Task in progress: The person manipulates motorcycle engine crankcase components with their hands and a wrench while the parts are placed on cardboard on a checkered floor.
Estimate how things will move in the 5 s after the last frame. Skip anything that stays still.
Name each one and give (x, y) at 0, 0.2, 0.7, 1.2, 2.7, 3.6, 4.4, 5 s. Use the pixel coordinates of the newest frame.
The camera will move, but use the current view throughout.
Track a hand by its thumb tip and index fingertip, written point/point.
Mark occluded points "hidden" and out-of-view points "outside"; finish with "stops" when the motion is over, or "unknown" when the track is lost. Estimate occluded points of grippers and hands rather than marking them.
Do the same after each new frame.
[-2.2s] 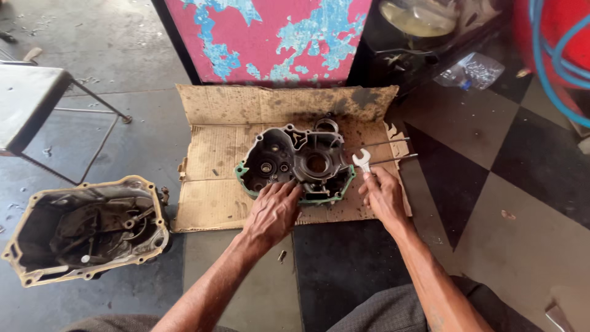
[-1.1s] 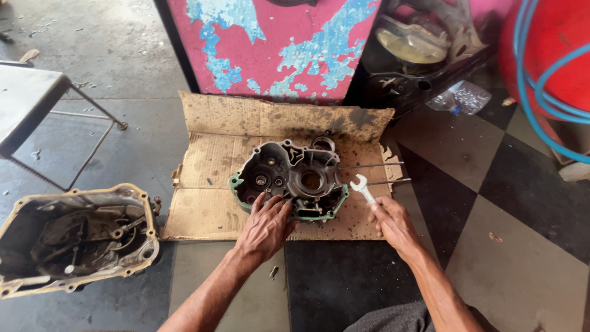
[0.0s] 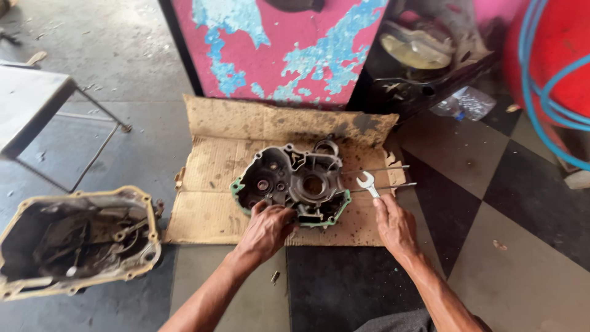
crankcase half with green gasket and long studs: (292, 186) (291, 186) (296, 188) (297, 187) (309, 188) (312, 184) (315, 179) (331, 185)
silver open-end wrench: (375, 195) (375, 195) (355, 205) (356, 211) (368, 177) (367, 181) (373, 197) (404, 188)
left hand: (296, 226)/(293, 215) (296, 226)/(295, 212) (298, 225)/(298, 214) (242, 170)/(237, 160) (268, 200)/(260, 211) (274, 189)/(266, 201) (279, 159)/(263, 145) (281, 167)/(280, 159)
right hand: (378, 200)/(378, 207) (378, 202)/(375, 209) (348, 207)/(349, 218) (355, 217)/(347, 220) (366, 179)/(362, 186) (366, 182)/(361, 186) (371, 185)/(366, 191) (382, 180)/(389, 189)

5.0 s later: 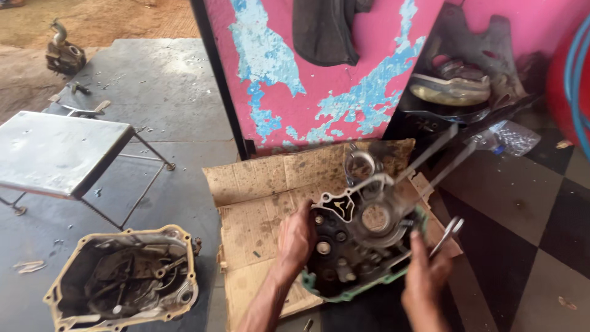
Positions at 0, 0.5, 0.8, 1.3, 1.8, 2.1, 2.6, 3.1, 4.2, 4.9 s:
crankcase half with green gasket and long studs: (361, 235) (322, 221) (347, 232) (459, 261) outside (550, 264) (350, 238) (333, 239) (343, 229) (337, 224)
silver open-end wrench: (441, 242) (329, 151) (344, 148) (483, 193) (550, 194) outside (309, 176) (337, 161) (426, 273) (402, 241)
left hand: (311, 215)/(310, 207) (320, 273)/(286, 258) (362, 289)/(321, 276) (411, 288)/(389, 267) (510, 297)/(509, 291) (499, 304)/(495, 286) (371, 283)/(355, 272) (352, 273)/(343, 271) (341, 221)/(315, 211) (330, 220)/(322, 214)
right hand: (416, 232)/(423, 241) (327, 169)/(329, 139) (342, 177)/(337, 158) (481, 224)/(482, 213) outside (584, 241)/outside (323, 191)/(322, 177) (330, 167)/(334, 160) (430, 280)/(419, 282) (404, 250)/(396, 252)

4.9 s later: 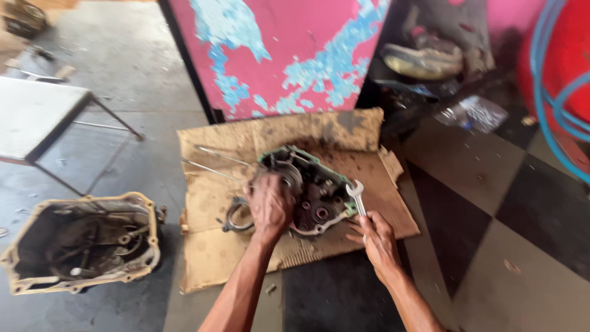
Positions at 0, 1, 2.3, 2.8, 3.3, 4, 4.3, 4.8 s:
silver open-end wrench: (361, 208) (358, 212) (375, 197) (366, 207) (351, 214) (356, 205) (365, 193) (364, 191)
right hand: (362, 216)/(355, 219) (362, 222)/(357, 228) (362, 215)/(362, 224) (367, 209)/(366, 218) (363, 215)/(360, 219) (361, 208)/(363, 217) (362, 207)/(364, 215) (363, 203)/(363, 214)

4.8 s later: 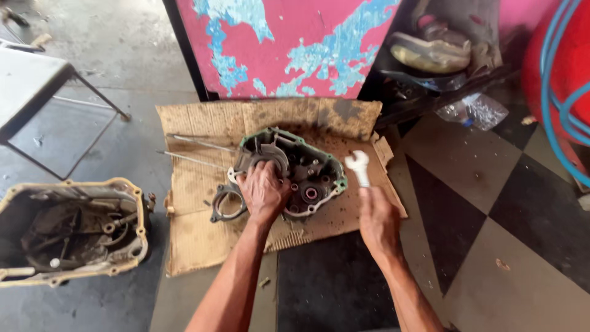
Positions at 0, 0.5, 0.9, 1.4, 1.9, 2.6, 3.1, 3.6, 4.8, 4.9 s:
silver open-end wrench: (364, 183) (360, 182) (348, 197) (355, 193) (353, 196) (370, 187) (371, 183) (363, 181) (358, 195) (364, 191)
right hand: (363, 196)/(362, 207) (358, 198)/(359, 203) (352, 204)/(355, 208) (355, 200)/(359, 204) (354, 202)/(358, 207) (361, 196)/(364, 206) (364, 194)/(364, 197) (363, 193)/(364, 200) (357, 200)/(359, 207) (359, 196)/(362, 207)

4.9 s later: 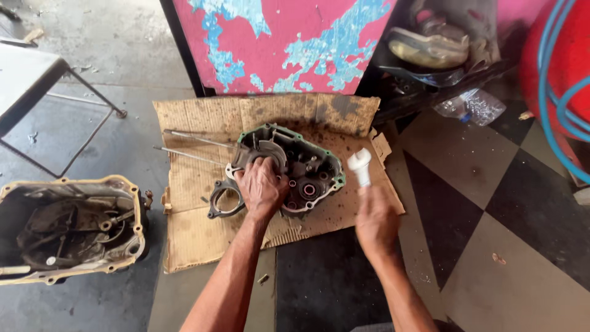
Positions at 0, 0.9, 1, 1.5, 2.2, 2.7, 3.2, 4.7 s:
silver open-end wrench: (365, 182) (373, 176) (361, 185) (357, 187) (359, 187) (369, 190) (364, 194) (371, 177)
right hand: (360, 186)/(363, 197) (368, 189)/(368, 200) (367, 186)/(369, 199) (362, 191)/(364, 196) (366, 189)/(367, 196) (373, 192)/(371, 203) (371, 194)/(372, 205) (371, 182)/(370, 193)

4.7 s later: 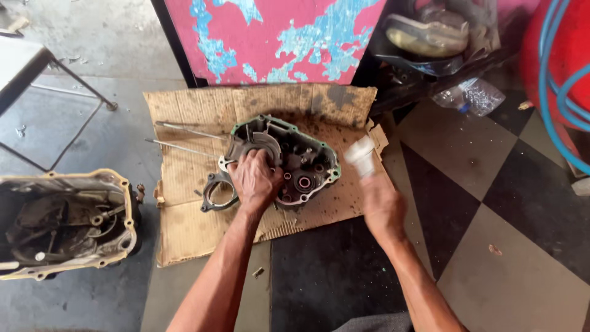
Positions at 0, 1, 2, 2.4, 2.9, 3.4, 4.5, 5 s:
silver open-end wrench: (367, 171) (363, 171) (375, 157) (345, 148) (339, 150) (377, 172) (369, 173) (363, 183)
right hand: (367, 176)/(366, 187) (370, 170)/(369, 183) (374, 161)/(367, 167) (333, 154)/(341, 160) (337, 155)/(343, 162) (376, 183)/(368, 183) (361, 185)/(359, 192) (365, 188)/(361, 197)

